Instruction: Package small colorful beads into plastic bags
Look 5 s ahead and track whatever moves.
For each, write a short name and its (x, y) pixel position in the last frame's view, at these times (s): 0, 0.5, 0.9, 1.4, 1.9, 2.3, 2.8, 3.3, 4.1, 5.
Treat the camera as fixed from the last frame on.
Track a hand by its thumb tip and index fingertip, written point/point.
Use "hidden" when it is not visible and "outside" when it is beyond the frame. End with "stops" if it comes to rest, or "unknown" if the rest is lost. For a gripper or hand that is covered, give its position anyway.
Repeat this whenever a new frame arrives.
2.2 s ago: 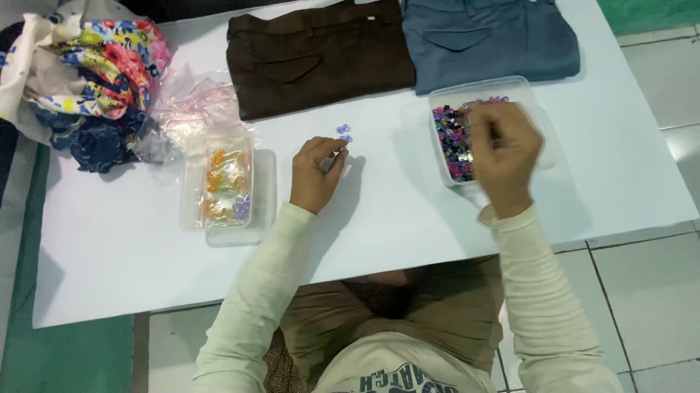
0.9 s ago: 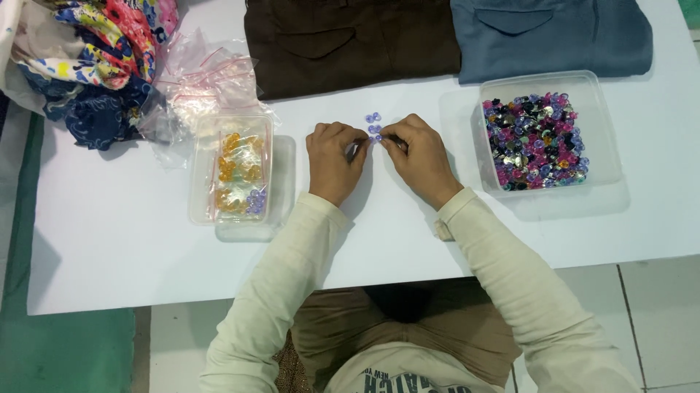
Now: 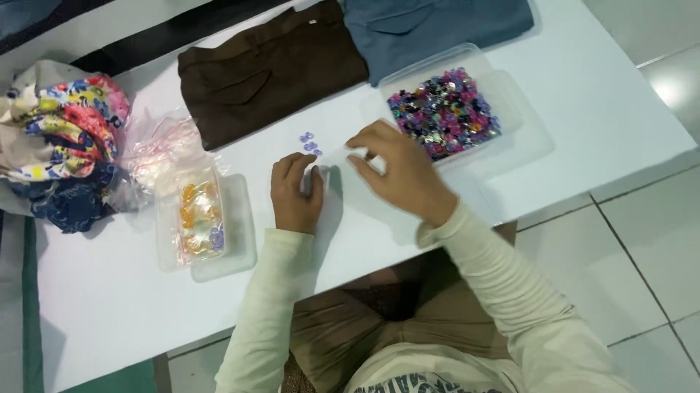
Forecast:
left hand: (315, 169)/(316, 158) (440, 112)/(458, 94) (458, 103)/(460, 91) (427, 118)/(434, 111) (427, 123)/(428, 121) (431, 111)/(427, 108) (428, 101)/(435, 93) (438, 112)/(438, 116) (435, 101)/(445, 86) (309, 172)/(310, 165)
right hand: (356, 157)/(347, 147) (465, 127)/(455, 130) (506, 118)/(487, 118) (473, 104)/(457, 103) (472, 125)/(459, 122) (483, 104)/(469, 104) (476, 104)/(468, 116) (484, 110)/(463, 110) (472, 102)/(458, 91) (326, 161)/(318, 156)

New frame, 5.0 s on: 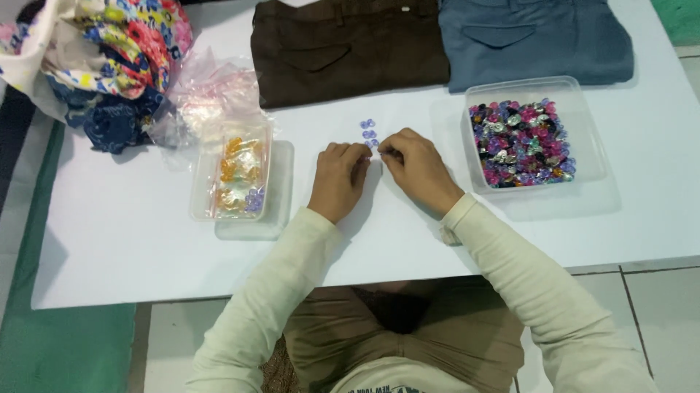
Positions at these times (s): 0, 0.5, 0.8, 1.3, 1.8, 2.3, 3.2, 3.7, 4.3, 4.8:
small clear zip bag: hidden hidden hidden hidden hidden (173, 139) (385, 128) (361, 108) (342, 105) (357, 101)
left hand: (364, 163)/(368, 157) (366, 161)/(364, 153) (367, 159)/(364, 153) (359, 165)/(352, 152) (270, 133)/(264, 114) (181, 140)/(160, 144) (365, 129)/(377, 113) (382, 120)/(368, 113) (364, 116)/(362, 125) (369, 120)/(362, 136)
right hand: (387, 157)/(381, 150) (384, 156)/(377, 149) (387, 157)/(380, 147) (391, 157)/(387, 145) (396, 150)/(393, 140) (391, 153)/(388, 143) (407, 136)/(405, 124) (379, 114)/(372, 106) (368, 127)/(363, 110) (383, 117)/(382, 90)

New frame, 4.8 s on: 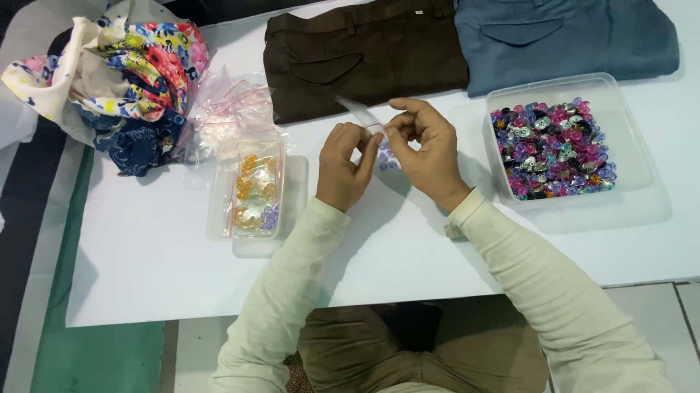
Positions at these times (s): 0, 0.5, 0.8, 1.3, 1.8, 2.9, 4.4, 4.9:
small clear zip bag: (363, 115) (371, 136) (360, 125) (361, 136) (368, 134) (355, 136) stops
pair of purple beads: (386, 154) hidden hidden hidden hidden hidden (386, 149) (397, 134)
left hand: (377, 133)/(370, 151) (373, 143)/(368, 156) (358, 144)/(354, 154) (353, 144)/(355, 116) (383, 154)/(372, 107) (374, 142)/(359, 109) (376, 134)/(351, 101) (378, 140)/(358, 107)
right hand: (392, 130)/(388, 102) (378, 133)/(369, 130) (383, 139)/(381, 142) (373, 149)/(370, 150) (380, 143)/(375, 143) (387, 174)/(382, 163) (389, 161)/(385, 156) (394, 138)/(391, 136)

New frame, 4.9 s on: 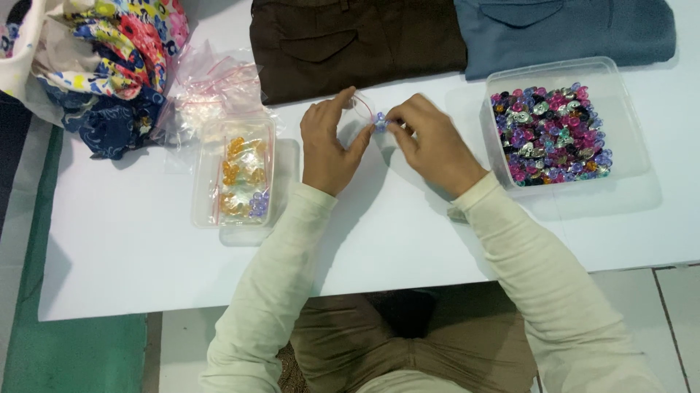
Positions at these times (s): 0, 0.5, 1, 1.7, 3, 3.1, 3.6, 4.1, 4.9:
small clear zip bag: (353, 117) (371, 129) (344, 112) (354, 121) (355, 117) (343, 112) (347, 112) (369, 122) (370, 120)
left hand: (374, 125)/(353, 90) (395, 137)/(379, 97) (362, 110)/(338, 79) (371, 125)/(353, 91) (370, 116)/(351, 87) (359, 112)/(337, 83) (363, 111)/(344, 82) (380, 127)/(370, 95) (386, 125)/(370, 90)
right hand: (391, 123)/(387, 122) (392, 114)/(383, 101) (381, 136)/(378, 118) (388, 132)/(386, 133) (401, 101)/(398, 85) (403, 100)/(401, 85) (380, 122)/(377, 118) (390, 107)/(383, 88) (392, 103)/(386, 88)

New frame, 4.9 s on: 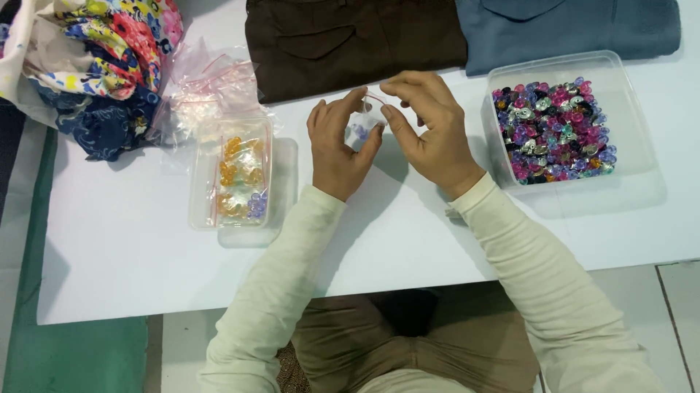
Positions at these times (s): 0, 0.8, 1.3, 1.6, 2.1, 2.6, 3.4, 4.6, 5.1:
small clear zip bag: (365, 120) (398, 151) (377, 140) (381, 146) (380, 163) (382, 177) (382, 178) (376, 163) (385, 176)
left hand: (382, 124)/(365, 89) (384, 143)/(377, 149) (364, 133)/(356, 137) (367, 142)/(366, 137) (371, 148)/(372, 147) (375, 150)/(378, 148) (375, 156)/(373, 155) (364, 137)/(358, 136) (381, 151)/(382, 143)
right hand: (387, 102)/(381, 87) (383, 133)/(378, 107) (390, 154)/(386, 147) (385, 151)/(387, 145) (382, 149)/(384, 140) (386, 148)/(393, 156) (387, 153)/(389, 154) (380, 169)/(378, 160) (390, 156)/(392, 145)

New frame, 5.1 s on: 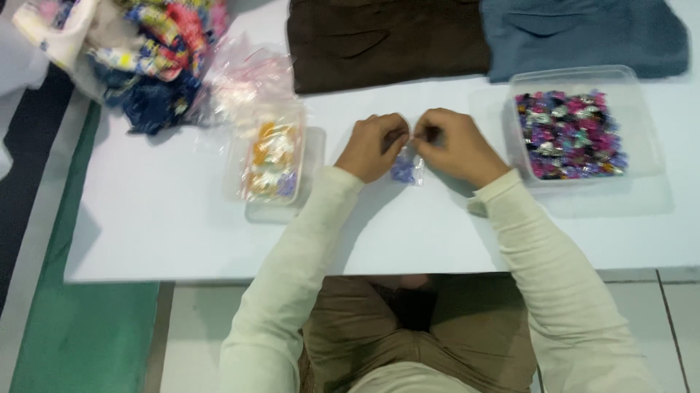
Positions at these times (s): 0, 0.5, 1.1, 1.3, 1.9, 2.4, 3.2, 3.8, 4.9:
small clear zip bag: (408, 163) (404, 140) (381, 137) (353, 152) (258, 148) (258, 150) (284, 147) stops
left hand: (405, 140)/(407, 133) (414, 161)/(402, 112) (387, 146)/(392, 130) (347, 128)/(345, 124) (237, 142)/(230, 146) (237, 148)/(230, 150) (386, 196)/(388, 162) (576, 163)/(598, 148) (514, 91)/(549, 76)
right hand: (414, 145)/(416, 135) (417, 134)/(417, 135) (397, 136)/(394, 135) (360, 139)/(351, 107) (273, 139)/(269, 127) (276, 156)/(275, 143) (408, 180)/(410, 148) (616, 185)/(604, 166) (579, 129)/(571, 118)

